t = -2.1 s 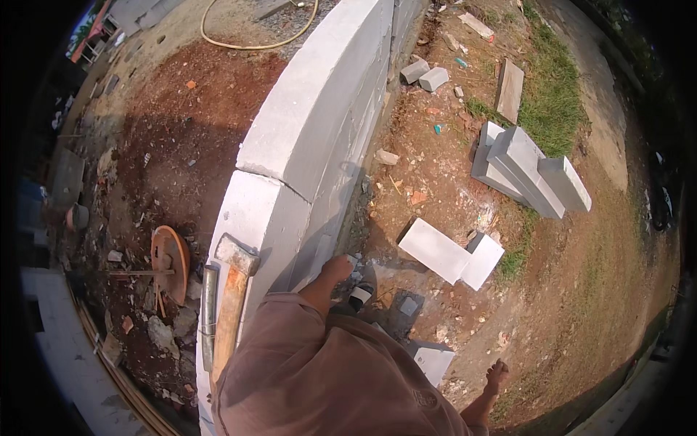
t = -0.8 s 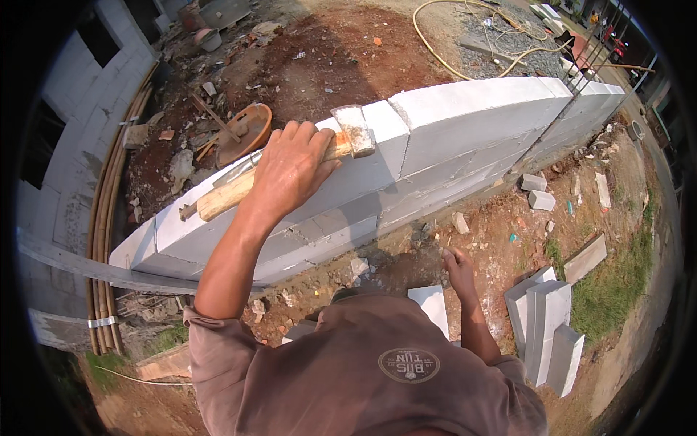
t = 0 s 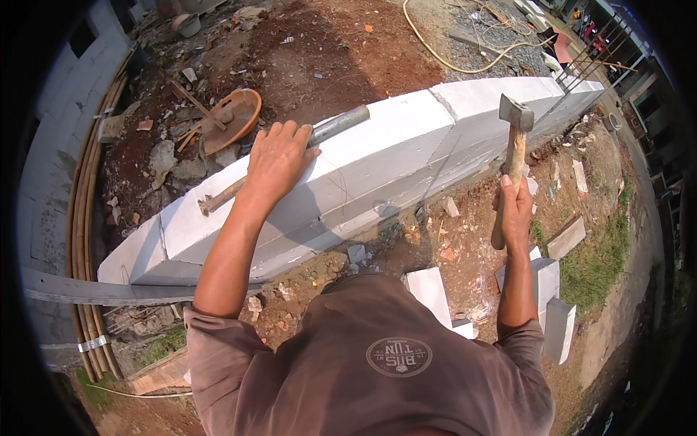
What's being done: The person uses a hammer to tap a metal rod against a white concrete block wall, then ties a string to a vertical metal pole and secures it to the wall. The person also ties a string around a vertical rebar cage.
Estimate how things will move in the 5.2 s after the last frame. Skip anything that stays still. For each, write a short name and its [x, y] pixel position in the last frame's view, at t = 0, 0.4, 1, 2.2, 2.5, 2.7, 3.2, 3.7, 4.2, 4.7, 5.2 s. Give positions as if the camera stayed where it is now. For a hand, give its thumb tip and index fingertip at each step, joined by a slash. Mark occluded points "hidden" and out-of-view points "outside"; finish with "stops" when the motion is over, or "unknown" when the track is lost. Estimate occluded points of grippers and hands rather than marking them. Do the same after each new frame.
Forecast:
wooden-handled hammer: [514, 163] [455, 141] [476, 113] [448, 98] [442, 96] [450, 110] [449, 105] [456, 122] [459, 114] [460, 120] [455, 134]
left hand: [312, 149]/[308, 129] [268, 187]/[269, 163] [261, 197]/[259, 172] [264, 193]/[260, 168] [267, 190]/[264, 169] [268, 193]/[263, 167] [264, 189]/[260, 171] [260, 185]/[258, 168] [260, 187]/[258, 171] [261, 184]/[259, 166] [266, 186]/[263, 168]
right hand: [505, 180]/[502, 175] [454, 160]/[473, 156] [472, 133]/[493, 141] [460, 115]/[480, 117] [468, 116]/[488, 122] [487, 126]/[509, 134] [476, 121]/[494, 126] [505, 132]/[526, 147] [490, 128]/[510, 140] [500, 125]/[521, 142] [487, 149]/[506, 150]

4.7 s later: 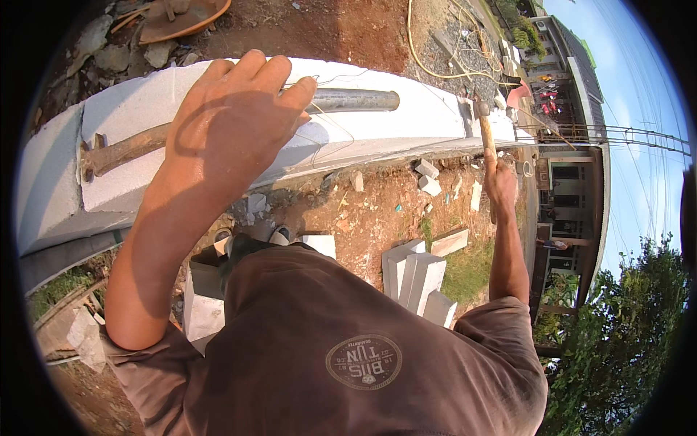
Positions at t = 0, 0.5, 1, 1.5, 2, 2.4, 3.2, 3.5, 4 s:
wooden-handled hammer: [489, 144] [488, 156] [485, 158] [498, 151] [490, 137] [495, 122] [485, 131] [482, 130] [508, 146]
right hand: [490, 152]/[492, 169] [482, 169]/[485, 172] [486, 169]/[490, 184] [491, 159]/[492, 174] [490, 149]/[495, 164] [492, 134]/[494, 146] [483, 135]/[493, 152] [484, 139]/[492, 150] [505, 149]/[504, 165]

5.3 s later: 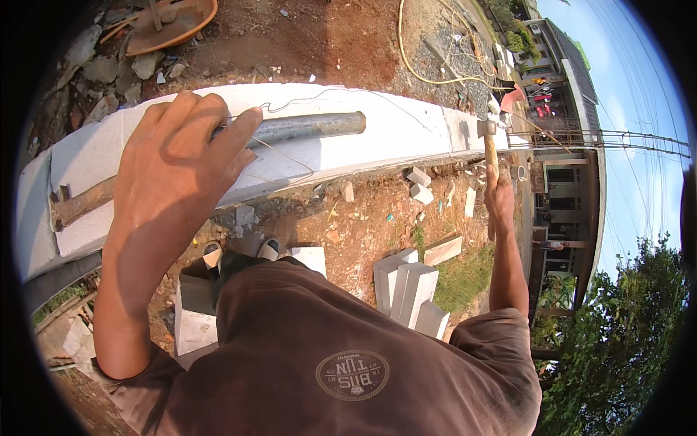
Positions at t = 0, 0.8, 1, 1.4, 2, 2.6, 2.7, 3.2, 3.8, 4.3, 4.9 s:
wooden-handled hammer: [491, 161] [476, 137] [479, 143] [479, 137] [480, 137] [489, 144] [486, 149] [484, 159] [501, 179] [482, 161] [485, 156]
right hand: [488, 163]/[491, 175] [476, 149]/[482, 158] [476, 156]/[485, 167] [480, 146]/[486, 159] [478, 145]/[484, 157] [488, 155]/[488, 170] [481, 160]/[484, 172] [483, 175]/[490, 190] [495, 189]/[492, 193] [483, 173]/[489, 190] [481, 162]/[485, 173]

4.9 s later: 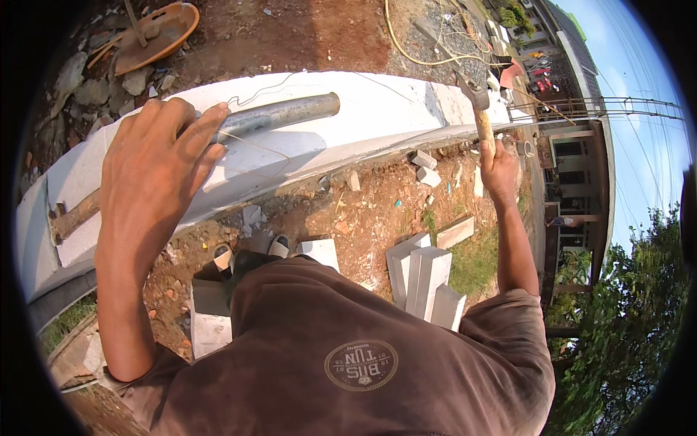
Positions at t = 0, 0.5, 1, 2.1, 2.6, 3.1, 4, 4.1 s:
wooden-handled hammer: [486, 133] [482, 118] [481, 115] [503, 121] [486, 118] [489, 141] [482, 124] [483, 122]
right hand: [481, 139]/[487, 152] [483, 132]/[492, 146] [477, 123]/[482, 130] [499, 135]/[499, 148] [481, 130]/[489, 131] [492, 154]/[495, 162] [486, 144]/[492, 157] [486, 142]/[491, 155]

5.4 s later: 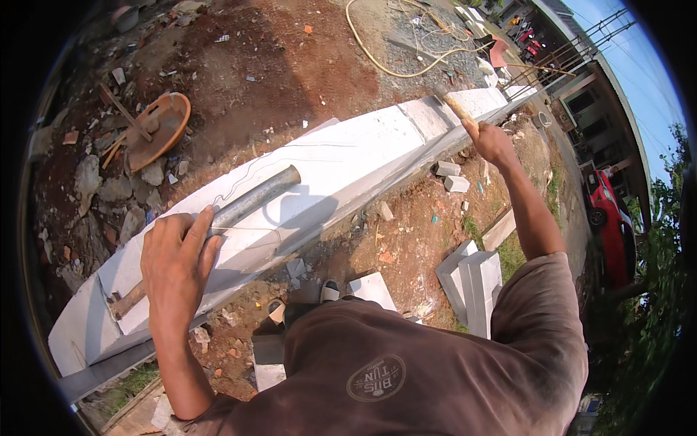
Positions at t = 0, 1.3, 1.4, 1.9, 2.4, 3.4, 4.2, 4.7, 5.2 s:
wooden-handled hammer: [462, 114] [473, 111] [463, 125] [483, 125] [462, 126] [466, 124] [464, 119] stops
right hand: [463, 121]/[478, 133] [473, 120]/[485, 136] [472, 129]/[486, 145] [485, 137]/[498, 152] [470, 146]/[483, 157] [468, 134]/[482, 151] [470, 132]/[484, 147] [462, 127]/[476, 140] [464, 129]/[481, 140]

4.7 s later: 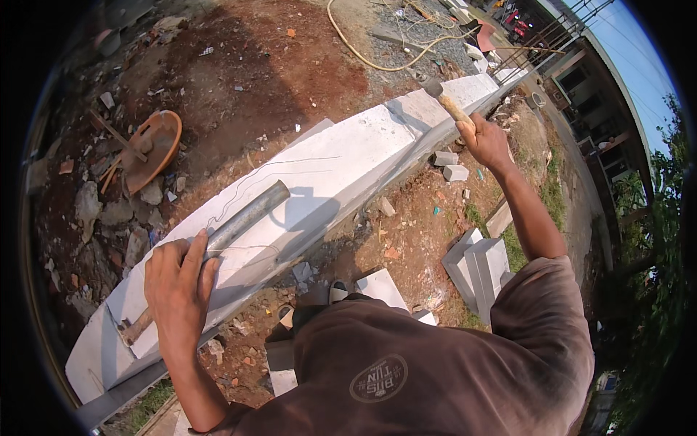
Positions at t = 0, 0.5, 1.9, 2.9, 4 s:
wooden-handled hammer: [454, 111] [460, 110] [459, 136] [437, 308] [431, 301]
left hand: [209, 264]/[200, 233] [213, 267]/[203, 235] [203, 267]/[193, 238] [510, 155]/[507, 134] [420, 90]/[399, 74]
right hand: [459, 121]/[475, 133] [461, 123]/[480, 132] [472, 144]/[487, 155] [438, 310]/[430, 322] [433, 298]/[429, 310]

